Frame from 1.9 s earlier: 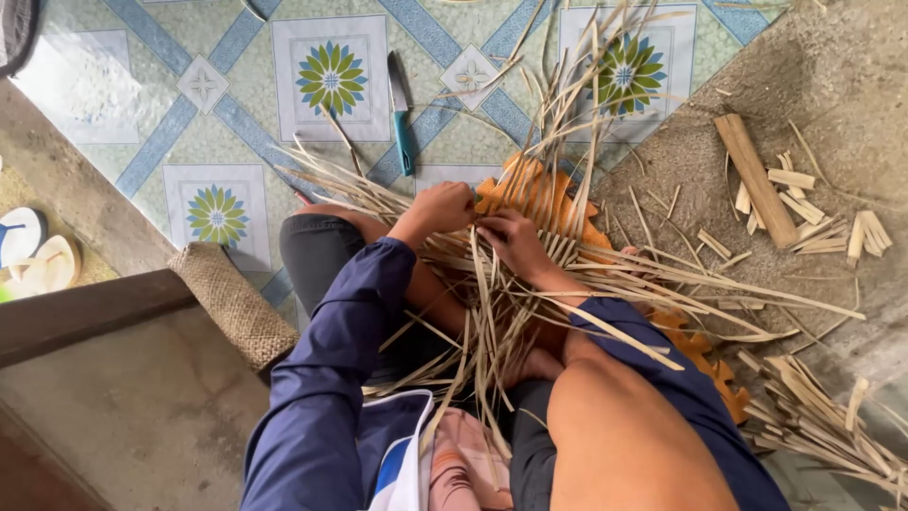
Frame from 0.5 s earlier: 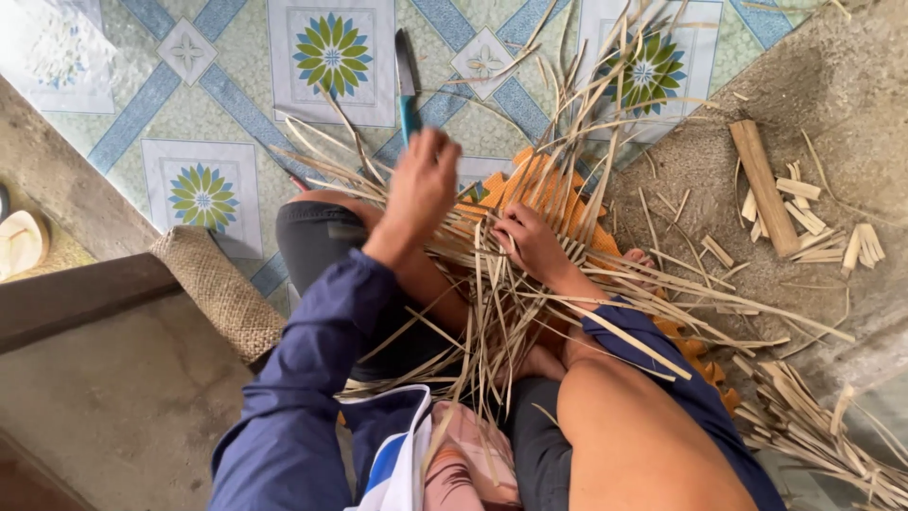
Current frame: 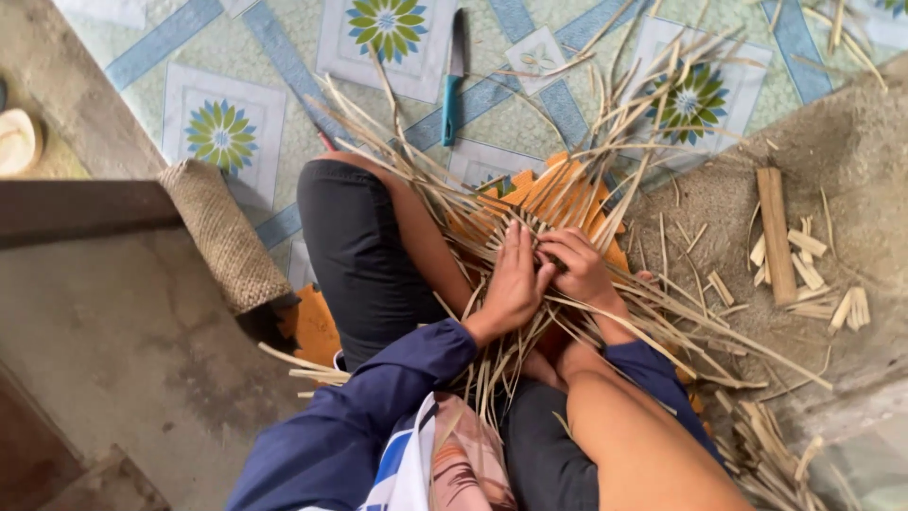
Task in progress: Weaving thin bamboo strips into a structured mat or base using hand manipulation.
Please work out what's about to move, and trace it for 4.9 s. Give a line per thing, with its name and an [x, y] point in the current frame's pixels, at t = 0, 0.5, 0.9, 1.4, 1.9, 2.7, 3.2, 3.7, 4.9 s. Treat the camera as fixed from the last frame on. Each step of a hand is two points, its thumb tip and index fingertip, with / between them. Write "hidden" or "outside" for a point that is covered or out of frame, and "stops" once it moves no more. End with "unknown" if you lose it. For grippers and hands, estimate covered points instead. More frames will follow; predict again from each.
woven bamboo strip mat: [536, 267] [532, 257] [514, 263] [503, 277] [507, 278] [522, 273] [510, 275] [518, 268] [547, 273]
left hand: [553, 267]/[526, 227] [555, 270]/[532, 226] [493, 269]/[497, 246] [477, 251]/[479, 247] [481, 272]/[478, 256] [428, 363]/[426, 360] [507, 285]/[495, 232] [488, 240]/[492, 213] [562, 250]/[563, 209]
right hand: [539, 252]/[538, 248] [565, 246]/[563, 241] [488, 242]/[493, 234] [498, 234]/[503, 231] [489, 246]/[499, 229] [475, 263]/[499, 229] [475, 279]/[502, 227] [485, 274]/[504, 226] [498, 281]/[516, 245]

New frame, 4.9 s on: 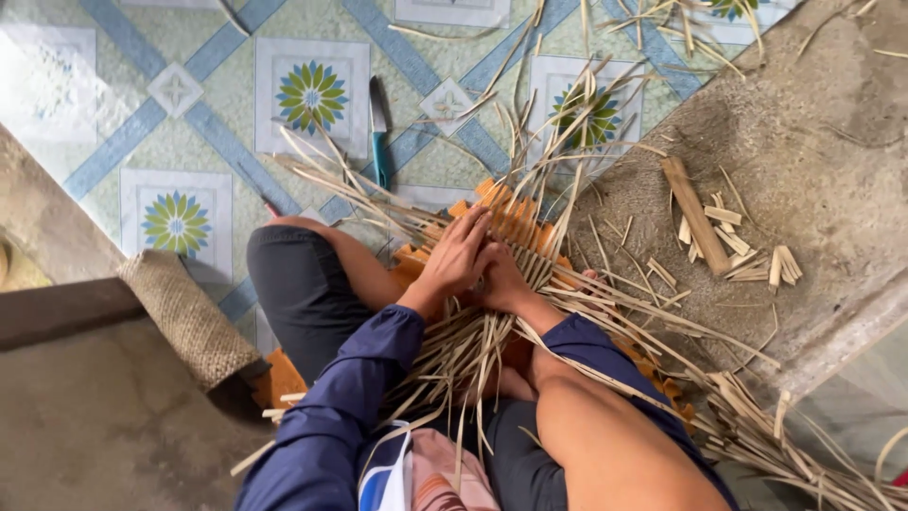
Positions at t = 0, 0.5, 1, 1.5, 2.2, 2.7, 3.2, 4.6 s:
woven bamboo strip mat: [490, 273] [521, 269] stops
teal-handled knife: [379, 132] [379, 132] [379, 132] [379, 132] [379, 132] [379, 132] [379, 132] [536, 176]
bundle of bamboo strips: [787, 454] [787, 454] [787, 454] outside outside outside [751, 410] [751, 410]
single long bamboo strip: hidden hidden hidden hidden [804, 431] [607, 266] [666, 283] [599, 144]
left hand: [498, 249]/[491, 212] [517, 239]/[498, 199] [491, 207]/[497, 199] [530, 227]/[552, 223] [747, 383]/[757, 383] [490, 149]/[495, 140] [448, 110]/[476, 103] [500, 193]/[501, 219]
right hand: [448, 290]/[459, 254] [591, 302]/[597, 287] outside outside outside outside [906, 418]/outside [605, 136]/[572, 135]

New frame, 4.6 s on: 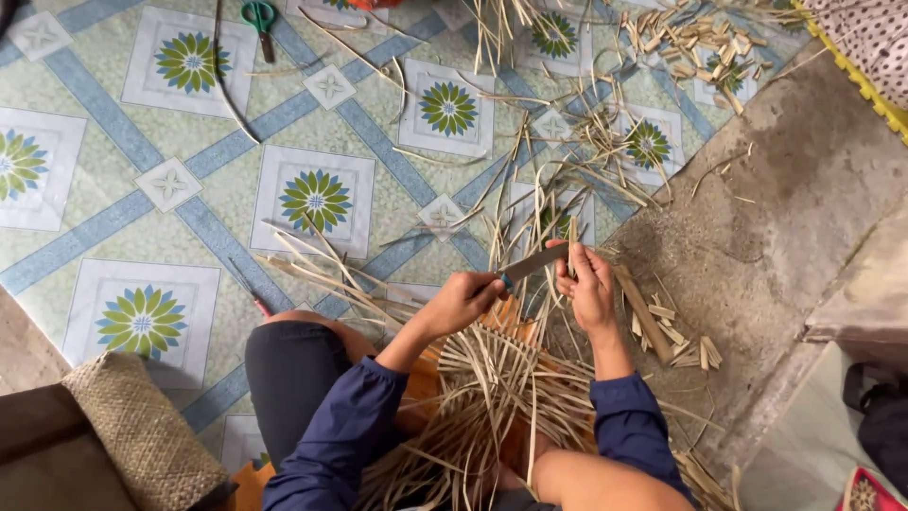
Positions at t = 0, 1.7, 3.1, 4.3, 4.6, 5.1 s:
teal-handled knife: [514, 274] [156, 353] stops
single long bamboo strip: [572, 248] hidden [505, 342] [525, 365] [540, 319] [549, 325]
left hand: [501, 284]/[500, 307] [220, 370]/[202, 342] [498, 326]/[514, 340] [306, 218]/[305, 216] [526, 328]/[532, 323] [536, 342]/[539, 342]

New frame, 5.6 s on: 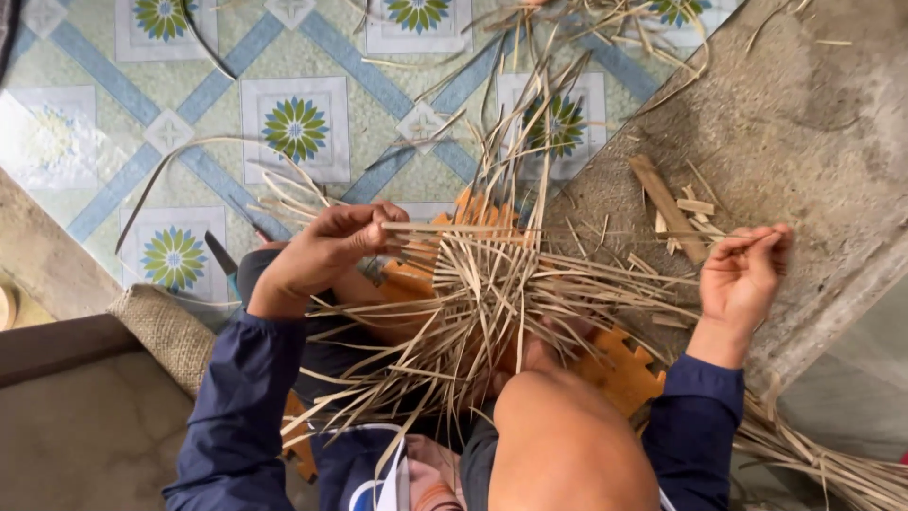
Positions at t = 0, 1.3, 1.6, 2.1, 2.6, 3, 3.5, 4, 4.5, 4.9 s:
single long bamboo strip: [553, 233] [511, 254] [510, 262] [516, 258] [494, 243] [508, 242] hidden hidden hidden hidden
left hand: [384, 232]/[386, 243] [507, 259]/[507, 255] [505, 271]/[508, 263] [510, 260]/[504, 256] [437, 210]/[422, 187] [494, 238]/[489, 240] [482, 244]/[486, 239] [490, 244]/[485, 242] stops
right hand: [775, 239]/[791, 227] [512, 251]/[519, 257] [511, 257]/[523, 267] [514, 267]/[510, 269] [515, 247]/[516, 247] [520, 245]/[518, 243] [499, 252]/[499, 247] [502, 255]/[504, 252] [496, 267]/[503, 241] [493, 252]/[498, 241]

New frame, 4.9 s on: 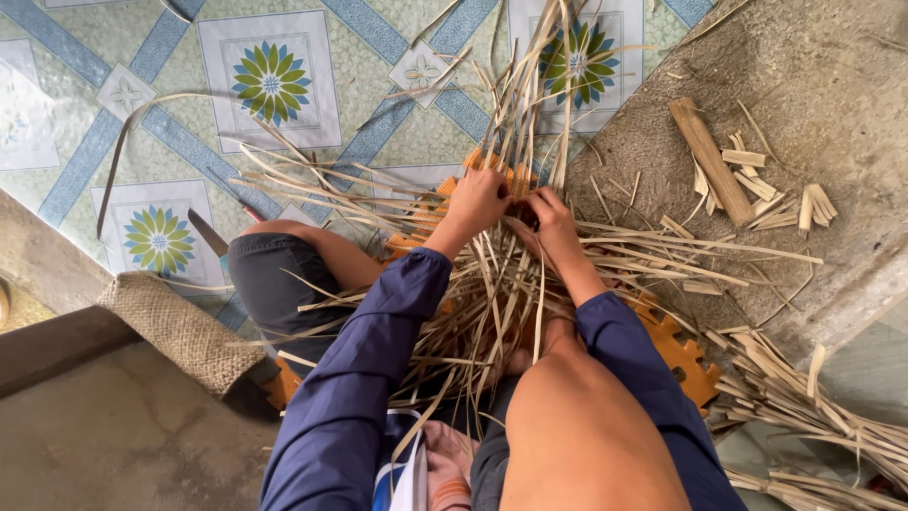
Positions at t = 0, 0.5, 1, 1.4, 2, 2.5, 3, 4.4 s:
left hand: [508, 198]/[500, 198] [509, 199]/[502, 199] [512, 197]/[510, 169] [507, 197]/[517, 189] [503, 209]/[500, 214] [499, 231]/[503, 224] [497, 233]/[505, 221] [512, 200]/[515, 200]
right hand: [512, 212]/[517, 201] [513, 213]/[517, 205] [520, 211]/[518, 206] [523, 215]/[520, 207] [521, 208]/[520, 204] [521, 204]/[524, 199] [565, 160]/[547, 150] [524, 212]/[525, 202]

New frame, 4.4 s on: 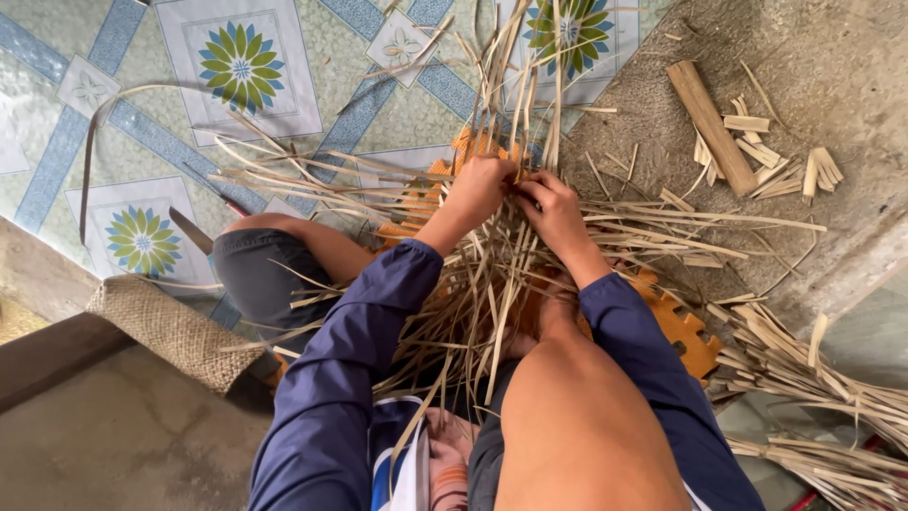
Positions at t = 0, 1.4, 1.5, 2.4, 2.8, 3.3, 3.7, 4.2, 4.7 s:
woven bamboo strip mat: [499, 234] [503, 234] [504, 234] [499, 232] [504, 233] [497, 233] [494, 232] [483, 230] [481, 229]
left hand: [505, 184]/[508, 183] [513, 204]/[518, 201] [518, 196]/[525, 189] [519, 180]/[519, 180] [518, 187]/[517, 185] [511, 215]/[516, 205] [505, 225]/[520, 205] [471, 176]/[448, 131] [486, 188]/[477, 172]
right hand: [518, 196]/[518, 185] [527, 165]/[533, 150] [525, 156]/[531, 145] [515, 219]/[530, 190] [529, 191]/[530, 186] [523, 186]/[528, 183] [556, 98]/[541, 103] [495, 196]/[497, 180] [500, 191]/[498, 186]

